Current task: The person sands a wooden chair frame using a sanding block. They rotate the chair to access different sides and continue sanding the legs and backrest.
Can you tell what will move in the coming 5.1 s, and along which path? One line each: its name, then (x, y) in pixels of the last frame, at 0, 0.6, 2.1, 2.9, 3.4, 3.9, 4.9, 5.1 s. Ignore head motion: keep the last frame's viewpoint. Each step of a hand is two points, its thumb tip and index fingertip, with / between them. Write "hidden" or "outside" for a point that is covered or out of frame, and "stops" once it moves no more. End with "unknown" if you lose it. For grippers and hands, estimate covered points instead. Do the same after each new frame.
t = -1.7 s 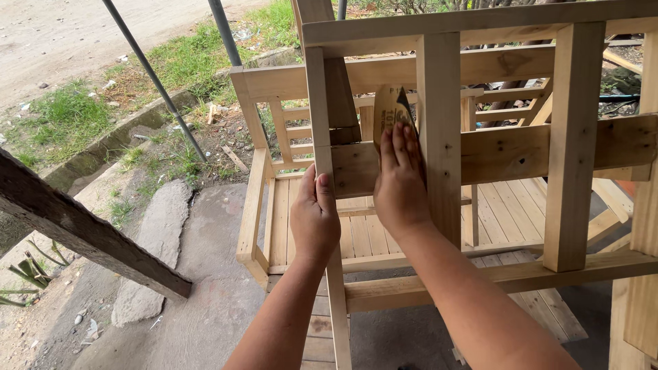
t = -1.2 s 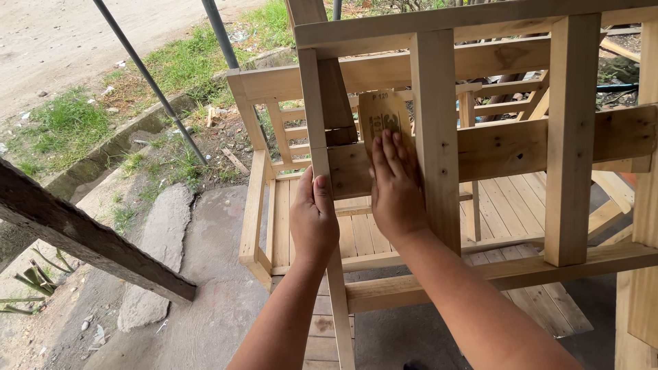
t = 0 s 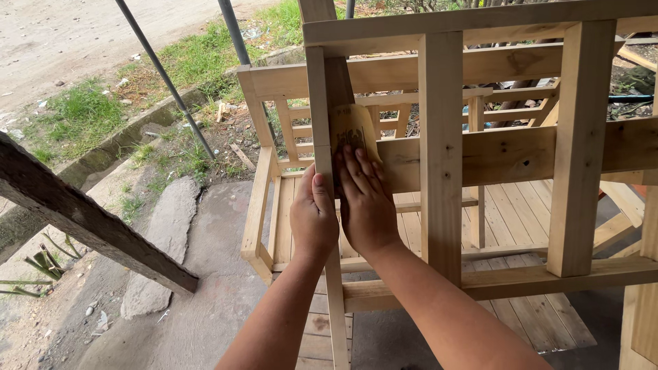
tan sandpaper sheet with dark grit side: (354, 142) (367, 160) (379, 162) (405, 155) (358, 159) (375, 127) (377, 129) (386, 157)
right hand: (350, 196)/(344, 161) (366, 205)/(360, 175) (363, 204)/(355, 175) (379, 202)/(379, 167) (348, 194)/(340, 164) (361, 172)/(358, 141) (365, 175)/(362, 142) (371, 199)/(368, 167)

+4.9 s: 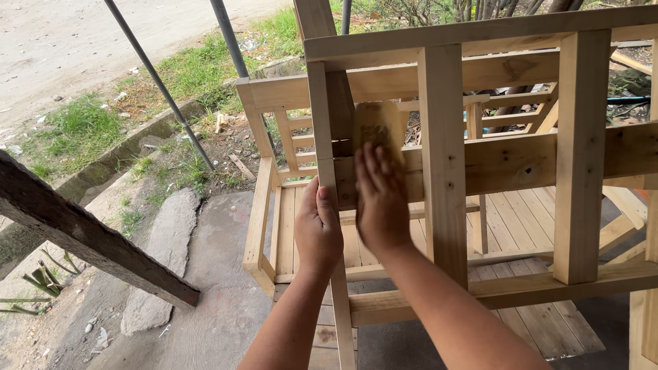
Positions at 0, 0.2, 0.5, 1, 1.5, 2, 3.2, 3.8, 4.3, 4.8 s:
tan sandpaper sheet with dark grit side: (377, 139) (386, 167) (363, 157) (383, 177) (391, 133) (394, 130) (353, 137) (356, 174) (385, 143) (368, 134)
right hand: (366, 185)/(362, 152) (373, 209)/(369, 177) (363, 207)/(352, 174) (368, 210)/(368, 176) (372, 170)/(366, 145) (388, 168)/(381, 143) (345, 188)/(341, 155) (344, 209)/(338, 176) (363, 190)/(359, 157) (352, 184)/(349, 151)

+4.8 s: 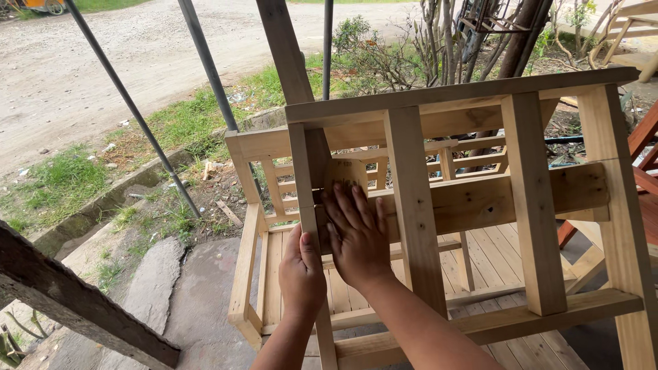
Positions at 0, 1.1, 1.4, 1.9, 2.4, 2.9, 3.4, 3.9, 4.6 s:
tan sandpaper sheet with dark grit side: (345, 183) (338, 226) (376, 195) (368, 216) (379, 186) (376, 172) (375, 201) (367, 179) (343, 210)
right hand: (334, 229)/(329, 199) (329, 265)/(322, 231) (355, 237)/(361, 204) (366, 248)/(356, 210) (361, 229)/(365, 198) (360, 220)/(369, 188) (356, 232)/(360, 200) (347, 228)/(347, 196) (343, 247)/(337, 215)

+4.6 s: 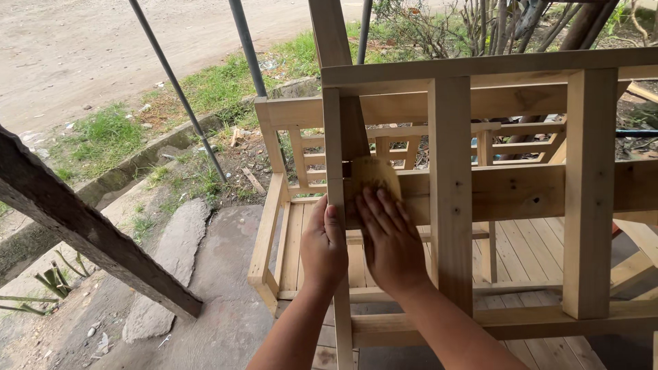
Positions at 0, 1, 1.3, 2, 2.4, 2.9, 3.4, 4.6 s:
tan sandpaper sheet with dark grit side: (372, 187) (382, 276) (576, 279) (397, 310) (379, 314) (355, 308) (343, 301) (349, 294)
left hand: (332, 208)/(332, 193) (325, 204)/(331, 194) (327, 211)/(325, 193) (384, 331)/(388, 319) (404, 325)/(405, 311) (388, 304)/(380, 313) (376, 306)/(367, 322) (361, 298)/(353, 310)
right hand: (369, 225)/(365, 192) (385, 309)/(378, 279) (605, 307)/(611, 270) (429, 352)/(468, 290) (427, 355)/(446, 298) (413, 338)/(426, 297) (406, 337)/(419, 296) (406, 337)/(418, 294)

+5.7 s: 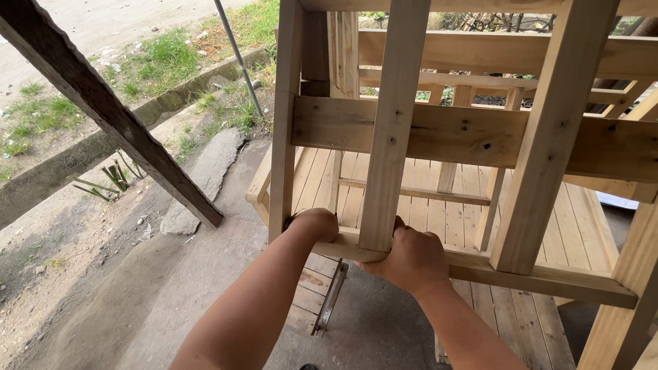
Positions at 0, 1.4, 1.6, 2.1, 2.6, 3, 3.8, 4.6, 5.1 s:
tan sandpaper sheet with dark grit side: (308, 217) (309, 219) (318, 228) (340, 241) (529, 270) (382, 259) (502, 286) (565, 232) (540, 194)
left hand: (327, 237)/(322, 238) (322, 232)/(315, 248) (349, 234)/(346, 230) (368, 271)/(375, 246) (513, 313)/(550, 303) (379, 289)/(388, 276) (497, 312)/(526, 293) (580, 228)/(573, 229) (553, 213)/(562, 224)
right hand: (362, 267)/(387, 235) (361, 265)/(388, 235) (356, 258)/(389, 236) (442, 290)/(452, 262) (548, 329)/(582, 316) (611, 319)/(635, 300) (620, 303)/(627, 291) (584, 224)/(534, 227) (584, 222)/(544, 211)

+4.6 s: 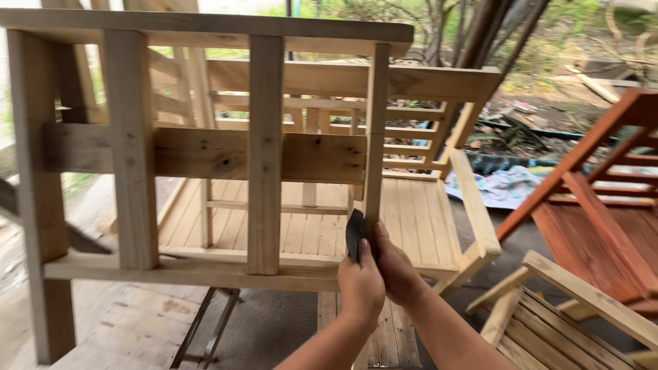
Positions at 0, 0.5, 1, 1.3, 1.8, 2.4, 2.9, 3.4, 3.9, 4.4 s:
tan sandpaper sheet with dark grit side: (356, 234) (344, 203) (345, 222) (343, 212) (345, 222) (348, 237) (354, 219) (366, 143) (375, 315) (352, 298)
left hand: (360, 229)/(368, 231) (351, 218)/(367, 228) (352, 227)/(364, 242) (350, 230)/(364, 240) (351, 231)/(359, 244) (353, 239)/(366, 249) (373, 248)/(378, 219) (382, 169)/(393, 147) (376, 343)/(393, 312) (358, 301)/(372, 304)
right hand: (379, 225)/(351, 232) (375, 224)/(356, 217) (374, 224)/(354, 215) (373, 224)/(354, 220) (374, 221)/(348, 225) (374, 222)/(352, 220) (382, 230)/(355, 224) (402, 255)/(354, 267) (414, 290)/(369, 296) (389, 296)/(385, 279)

